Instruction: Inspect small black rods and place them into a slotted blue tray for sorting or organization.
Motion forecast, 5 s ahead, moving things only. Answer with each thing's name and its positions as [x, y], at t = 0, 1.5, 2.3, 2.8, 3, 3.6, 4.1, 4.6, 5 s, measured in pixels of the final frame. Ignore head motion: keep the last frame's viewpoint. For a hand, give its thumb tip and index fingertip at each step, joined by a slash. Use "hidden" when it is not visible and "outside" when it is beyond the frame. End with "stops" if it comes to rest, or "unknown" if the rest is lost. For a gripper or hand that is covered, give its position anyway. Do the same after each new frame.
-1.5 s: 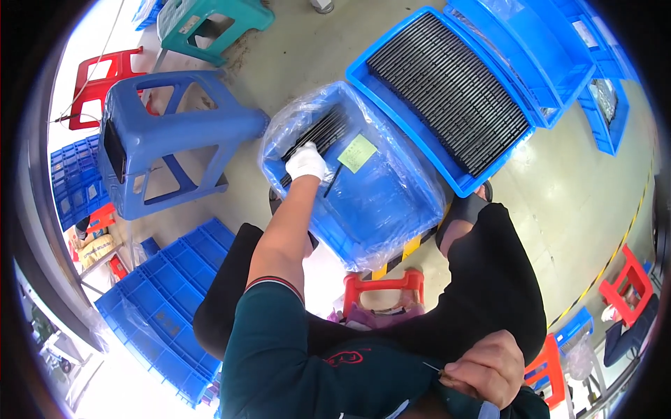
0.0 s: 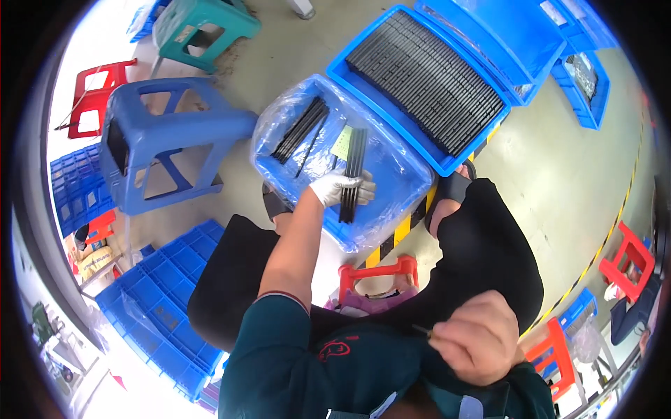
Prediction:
bundle of black rods: [353, 175] [290, 241] [235, 262] [307, 291] [332, 304] [341, 304] [338, 308] [331, 300] [331, 294]
thin metal needle tool: [423, 330] hidden hidden hidden [255, 202] [276, 211] [267, 215] [271, 204] [272, 200]
left hand: [359, 180]/[369, 176] [292, 237]/[305, 212] [238, 266]/[256, 232] [299, 309]/[347, 265] [336, 321]/[379, 278] [344, 334]/[388, 278] [339, 340]/[386, 283] [341, 331]/[379, 274] [341, 326]/[377, 268]
right hand: [433, 337]/[443, 327] [303, 182]/[302, 171] [384, 167]/[388, 167] [256, 133]/[265, 108] [259, 211]/[262, 192] [283, 209]/[282, 192] [279, 216]/[279, 200] [278, 211]/[280, 191] [276, 196]/[279, 177]

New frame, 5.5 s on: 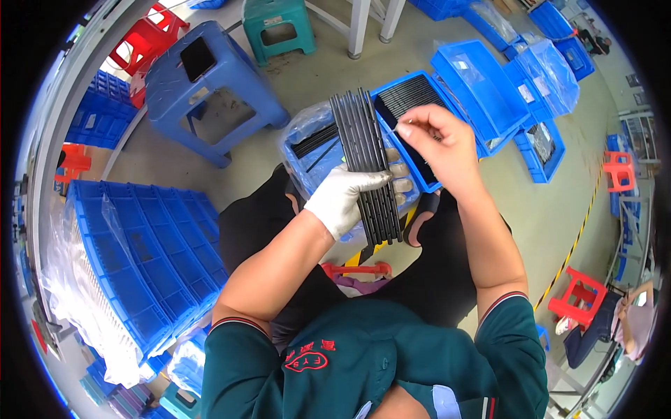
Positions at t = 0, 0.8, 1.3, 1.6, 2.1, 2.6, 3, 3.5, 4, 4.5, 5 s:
bundle of black rods: [367, 166] [357, 161] [320, 123] [323, 119] [318, 119] [350, 148] [355, 149] stops
thin metal needle tool: [395, 129] [379, 141] [384, 106] [382, 102] [385, 103] [374, 120] [369, 129] [363, 135] [375, 124] [371, 129] [373, 130]
left hand: [387, 175]/[394, 155] [376, 162]/[382, 144] [324, 106]/[321, 88] [329, 104]/[329, 85] [333, 108]/[331, 92] [375, 151]/[377, 132] [378, 156]/[380, 141] [378, 157]/[378, 146] [379, 153]/[384, 134] [379, 157]/[384, 139] [380, 156]/[383, 139]
right hand: [403, 128]/[403, 121] [392, 134]/[392, 128] [407, 104]/[401, 103] [401, 99]/[393, 99] [405, 100]/[400, 99] [382, 120]/[383, 112] [382, 125]/[383, 119] [378, 134]/[378, 129] [387, 124]/[388, 116] [382, 130]/[384, 121] [383, 132]/[385, 124]

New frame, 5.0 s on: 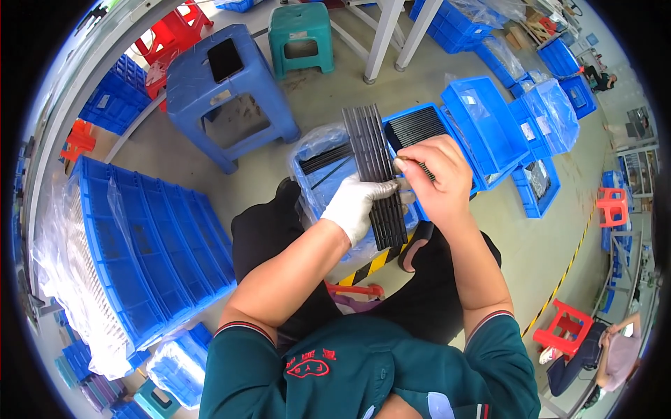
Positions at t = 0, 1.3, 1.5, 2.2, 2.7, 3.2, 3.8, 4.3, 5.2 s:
thin metal needle tool: [393, 159] hidden hidden hidden hidden [384, 165] stops
left hand: [394, 184]/[398, 168] [394, 185]/[396, 172] [384, 189]/[386, 170] [378, 189]/[378, 167] [393, 190]/[397, 177] [397, 189]/[399, 174] stops
right hand: [402, 162]/[406, 155] [394, 168]/[396, 161] [387, 183]/[387, 173] [380, 176]/[382, 169] [393, 174]/[395, 164] [394, 167]/[396, 159] [392, 172]/[393, 165] [396, 167]/[398, 158] [393, 166]/[395, 160]

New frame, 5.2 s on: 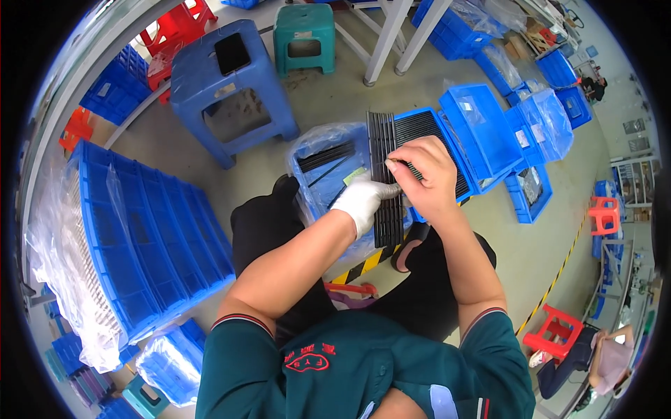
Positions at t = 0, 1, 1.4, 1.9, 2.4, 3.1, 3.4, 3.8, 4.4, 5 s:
bundle of black rods: [385, 178] [398, 172] [388, 172] [368, 162] stops
thin metal needle tool: [386, 160] [374, 163] [370, 164] [410, 149] [394, 164] [382, 171] [389, 173] [388, 167] [384, 171] [379, 172]
left hand: [399, 186]/[402, 173] [405, 176]/[408, 163] [400, 184]/[402, 171] [379, 150]/[390, 153] [363, 138]/[384, 146] [377, 154]/[380, 146] stops
right hand: [394, 163]/[397, 157] [382, 160]/[380, 155] [380, 165]/[382, 157] [418, 152]/[422, 146] [404, 168]/[406, 160] [392, 178]/[393, 171] [399, 176]/[401, 170] [397, 171]/[399, 163] [393, 176]/[396, 168] [390, 176]/[392, 170]

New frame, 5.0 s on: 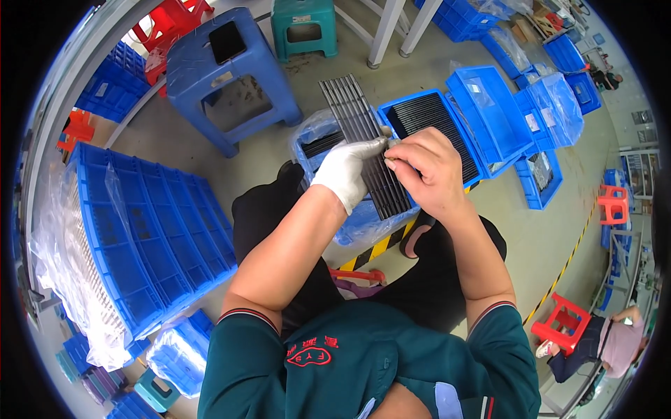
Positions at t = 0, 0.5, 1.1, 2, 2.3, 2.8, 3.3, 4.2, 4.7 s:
bundle of black rods: [366, 146] [366, 145] [366, 145] [365, 145] [365, 146] [365, 146] [361, 146] [357, 145] [379, 161]
thin metal needle tool: [383, 157] [383, 158] [382, 156] [378, 160] [373, 165] [377, 160] [369, 163] [369, 162] hidden
left hand: [379, 137]/[384, 130] [382, 137]/[387, 129] [379, 136]/[386, 129] [380, 136]/[386, 128] [380, 136]/[386, 129] [379, 137]/[386, 129] [377, 133]/[383, 128] [373, 137]/[377, 131] [381, 161]/[390, 161]
right hand: [394, 161]/[396, 154] [396, 162]/[397, 155] [392, 161]/[395, 154] [389, 162]/[390, 155] [387, 167]/[387, 161] [389, 163]/[389, 157] [381, 165]/[384, 159] [381, 167]/[380, 159] [405, 191]/[411, 186]

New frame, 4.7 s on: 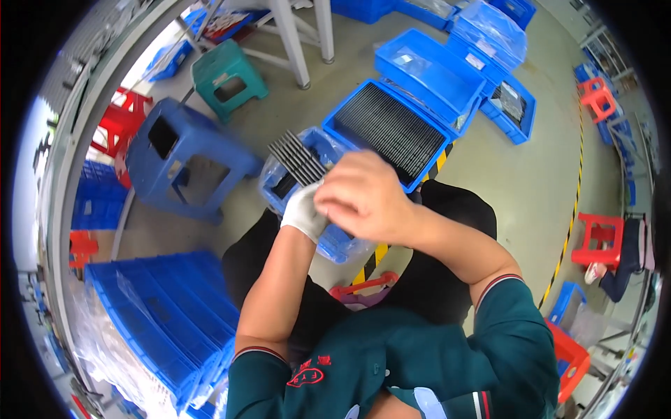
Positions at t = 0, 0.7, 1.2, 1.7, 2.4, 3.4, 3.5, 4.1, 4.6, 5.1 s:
bundle of black rods: [318, 182] [381, 170] [406, 146] stops
thin metal needle tool: hidden hidden [476, 208] [475, 204] [475, 203] [474, 205] [474, 205] [475, 204] [470, 206] [462, 215]
left hand: [324, 180]/[333, 176] [383, 180]/[385, 178] [398, 158]/[397, 161] [400, 146]/[394, 139] [405, 139]/[399, 131] [403, 137]/[400, 133] [403, 138]/[401, 135] [398, 140]/[401, 132] [392, 138]/[394, 129] [372, 139]/[378, 153]
right hand: [328, 207]/[328, 202] [439, 247]/[445, 234] [487, 223]/[490, 206] [488, 218]/[488, 203] [489, 217]/[487, 204] [490, 217]/[485, 208] [491, 217]/[485, 208] [490, 217]/[486, 206] [484, 219]/[483, 207] [472, 224]/[470, 213]

